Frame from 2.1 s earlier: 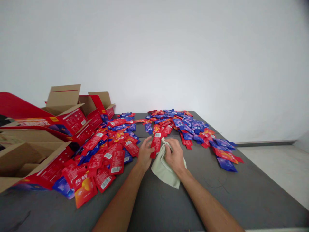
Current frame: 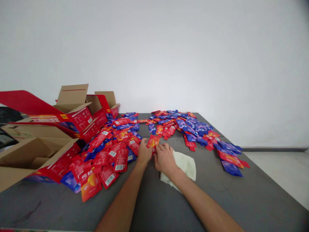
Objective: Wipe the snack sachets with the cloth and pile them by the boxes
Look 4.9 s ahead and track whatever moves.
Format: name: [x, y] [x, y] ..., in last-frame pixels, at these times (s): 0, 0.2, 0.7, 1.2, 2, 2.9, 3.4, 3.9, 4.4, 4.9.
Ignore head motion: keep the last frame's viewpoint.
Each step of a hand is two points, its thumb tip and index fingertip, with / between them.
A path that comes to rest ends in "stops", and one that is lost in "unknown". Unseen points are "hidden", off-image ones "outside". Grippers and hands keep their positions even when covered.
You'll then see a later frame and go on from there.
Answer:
pale green cloth: [182, 169] [178, 167] [178, 167] [178, 167] [178, 167] [178, 167] [176, 176] [175, 175] [170, 169] [167, 170]
red snack sachet: [153, 142] [142, 138] [126, 135] hidden hidden hidden hidden hidden hidden hidden
bunch of red and blue sachets: [178, 130] [178, 130] [178, 130] [178, 130] [181, 130] [177, 139] [183, 141] stops
blue snack sachet: [152, 128] [152, 128] [152, 128] [152, 128] [163, 126] [157, 135] stops
left hand: [152, 147]/[148, 139] [142, 142]/[142, 136] [126, 140]/[124, 132] [154, 135]/[152, 128] [178, 131]/[173, 123] [171, 145]/[168, 138] [171, 139]/[168, 144] [159, 142]/[156, 143] [155, 147]/[152, 147] [160, 152]/[157, 138]
right hand: [156, 155]/[155, 149] [144, 153]/[142, 145] [138, 147]/[134, 141] [162, 138]/[161, 136] [185, 125]/[188, 124] [178, 138]/[179, 133] [171, 152]/[174, 148] [172, 155]/[169, 155] [169, 149]/[164, 146] [167, 148]/[160, 144]

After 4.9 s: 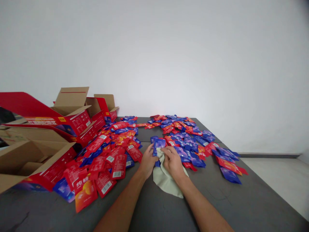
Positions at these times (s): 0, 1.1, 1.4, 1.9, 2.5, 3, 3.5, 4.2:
blue snack sachet: [158, 149] [160, 156] [160, 148] [156, 151] [159, 150] [157, 156] [157, 148] [130, 147]
left hand: [160, 158]/[157, 144] [160, 162]/[162, 147] [158, 160]/[159, 144] [154, 155]/[152, 142] [157, 148]/[159, 146] [157, 149]/[159, 144] [153, 148]/[155, 144] [142, 147]/[143, 142]
right hand: [166, 154]/[160, 149] [168, 152]/[164, 145] [162, 160]/[154, 152] [164, 155]/[161, 147] [161, 157]/[157, 150] [166, 156]/[161, 148] [161, 163]/[152, 157] [169, 160]/[163, 156]

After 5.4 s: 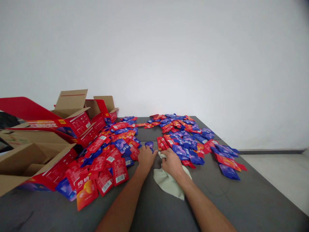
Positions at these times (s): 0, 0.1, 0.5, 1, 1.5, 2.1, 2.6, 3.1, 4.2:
pale green cloth: [169, 180] [168, 180] [164, 178] [161, 178] [161, 175] [162, 179] [159, 177] [160, 178] [167, 183]
blue snack sachet: [149, 146] [149, 146] [154, 151] [153, 148] [153, 153] [148, 148] [148, 151] [152, 152] [134, 141]
left hand: [155, 150]/[149, 149] [154, 151]/[149, 149] [153, 153]/[154, 149] [154, 151]/[155, 146] [156, 159]/[160, 146] [150, 152]/[147, 141] [150, 154]/[150, 144] [151, 146]/[153, 142] [138, 144]/[134, 138]
right hand: [166, 159]/[160, 155] [166, 159]/[160, 155] [163, 156]/[157, 150] [159, 158]/[153, 151] [162, 155]/[155, 149] [158, 166]/[147, 161] [159, 158]/[153, 153] [159, 158]/[152, 152] [165, 162]/[159, 159]

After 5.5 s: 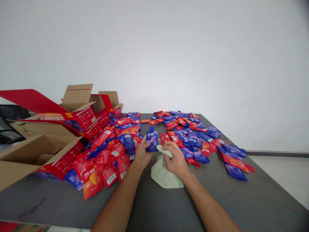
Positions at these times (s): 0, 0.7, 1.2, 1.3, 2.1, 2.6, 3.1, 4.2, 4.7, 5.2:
blue snack sachet: [152, 140] [162, 149] [161, 141] [162, 141] [160, 144] [160, 147] [158, 145] [144, 144] stops
red snack sachet: hidden hidden hidden hidden hidden hidden hidden [164, 141] [163, 142] [157, 143]
left hand: [152, 143]/[151, 134] [161, 162]/[167, 142] [161, 157]/[162, 138] [162, 154]/[161, 137] [161, 147]/[162, 141] [158, 144]/[160, 140] [157, 147]/[160, 139] [160, 153]/[164, 148] [163, 148]/[164, 148] [159, 147]/[158, 143]
right hand: [168, 155]/[161, 148] [173, 148]/[168, 139] [162, 157]/[153, 150] [164, 155]/[156, 148] [164, 152]/[160, 146] [166, 152]/[161, 145] [164, 157]/[157, 151] [171, 159]/[168, 156] [170, 156]/[165, 152] [168, 161]/[164, 157]

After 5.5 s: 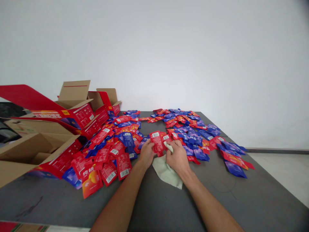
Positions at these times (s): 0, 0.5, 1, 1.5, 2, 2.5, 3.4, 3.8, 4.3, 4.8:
red snack sachet: [157, 142] [162, 144] [161, 146] [159, 142] [156, 144] [154, 142] [151, 139] [140, 138] [139, 144] [139, 144]
red snack sachet: [166, 139] [166, 139] [166, 139] [166, 139] [166, 139] [166, 139] [166, 139] [166, 139] [166, 141] [156, 140]
left hand: [157, 144]/[157, 139] [163, 154]/[164, 138] [163, 153]/[166, 139] [161, 152]/[161, 138] [156, 149]/[154, 135] unknown
right hand: [170, 151]/[165, 144] [168, 149]/[163, 143] [169, 148]/[164, 143] [165, 156]/[156, 151] [166, 151]/[161, 145] [162, 154]/[156, 148] [164, 156]/[157, 149] [167, 158]/[165, 154] [167, 154]/[164, 147] [161, 157]/[155, 151]

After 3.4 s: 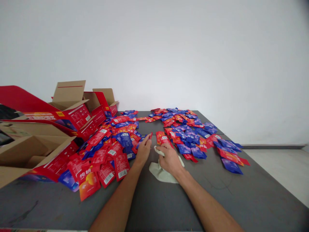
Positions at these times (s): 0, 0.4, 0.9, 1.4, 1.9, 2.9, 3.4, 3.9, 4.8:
pale green cloth: [163, 171] [164, 172] [164, 172] [161, 176] [161, 172] [163, 166] [165, 165] [163, 167] [161, 170]
red snack sachet: [148, 139] [138, 138] [137, 145] stops
red snack sachet: [164, 139] [164, 139] [163, 140] [153, 140] [155, 140] [157, 148] [157, 146] [155, 142] [154, 146]
left hand: [151, 140]/[152, 134] [144, 141]/[140, 136] [157, 143]/[158, 141] [155, 142]/[153, 140] [155, 142]/[155, 134] [164, 155]/[165, 140] [160, 154]/[160, 137] [155, 142]/[154, 136] [155, 141]/[156, 137]
right hand: [162, 155]/[155, 149] [165, 158]/[163, 153] [165, 153]/[161, 146] [158, 156]/[153, 150] [158, 155]/[152, 151] [167, 146]/[162, 140] [168, 146]/[162, 140] [165, 149]/[159, 144] [162, 151]/[155, 146]

